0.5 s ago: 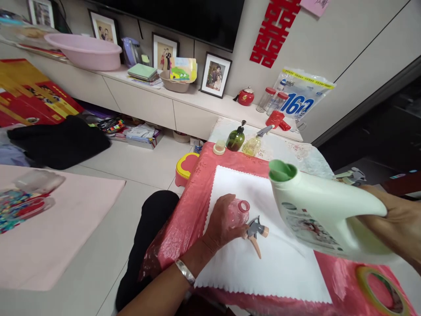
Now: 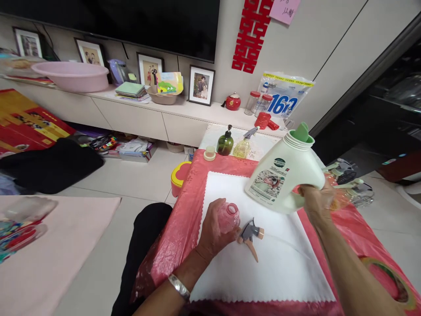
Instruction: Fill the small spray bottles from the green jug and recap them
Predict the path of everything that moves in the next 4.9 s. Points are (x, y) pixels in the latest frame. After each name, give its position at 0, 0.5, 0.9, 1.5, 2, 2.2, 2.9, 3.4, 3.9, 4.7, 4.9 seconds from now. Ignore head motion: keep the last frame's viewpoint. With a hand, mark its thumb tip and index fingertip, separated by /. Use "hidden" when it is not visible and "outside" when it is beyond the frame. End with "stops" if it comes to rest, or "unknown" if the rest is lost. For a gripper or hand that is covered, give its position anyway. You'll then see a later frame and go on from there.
small pink spray bottle: (228, 219) (226, 217) (225, 215) (226, 214) (228, 217) (232, 222) (249, 245) (250, 244) (250, 245) (241, 250) (242, 249)
grey and pink trigger spray head: (250, 233) (250, 233) (250, 233) (249, 236) (322, 232) (361, 241) outside outside (299, 246) (267, 248) (264, 244)
left hand: (236, 228)/(224, 201) (236, 227)/(222, 202) (233, 223)/(220, 202) (233, 218)/(220, 199) (237, 232)/(224, 201) (240, 237)/(228, 206) (252, 266)/(250, 224) (254, 266)/(252, 223) (255, 267)/(252, 223) (250, 265)/(241, 224) (242, 254)/(237, 226)
right hand: (302, 182)/(306, 184) (289, 188)/(291, 186) (277, 225)/(271, 217) (261, 237)/(255, 233) (322, 239)/(297, 217) (348, 243)/(324, 220) (393, 280)/(373, 251) (377, 270)/(363, 245) (289, 248)/(276, 230) (264, 249)/(261, 239) (263, 249)/(260, 241)

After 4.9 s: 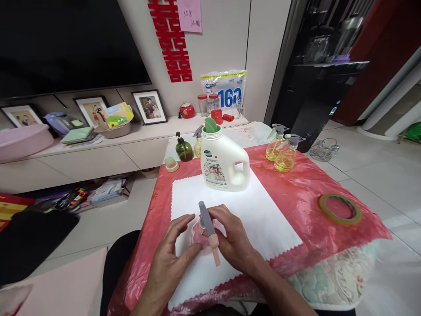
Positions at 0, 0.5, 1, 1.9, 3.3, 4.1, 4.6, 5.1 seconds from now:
small pink spray bottle: (200, 237) (201, 240) (207, 241) (208, 241) (206, 241) stops
grey and pink trigger spray head: (207, 223) (205, 229) (203, 229) (200, 230) (196, 231) (193, 228) stops
left hand: (199, 241)/(193, 219) (198, 228)/(197, 222) (197, 229)/(197, 223) (199, 231)/(200, 225) (197, 237)/(197, 224) (201, 232)/(197, 223) stops
right hand: (209, 228)/(203, 221) (204, 230)/(200, 224) (209, 229)/(205, 230) (204, 235)/(202, 226) (204, 233)/(199, 228) (203, 235)/(200, 232) (199, 235)/(202, 226) (202, 233)/(198, 233)

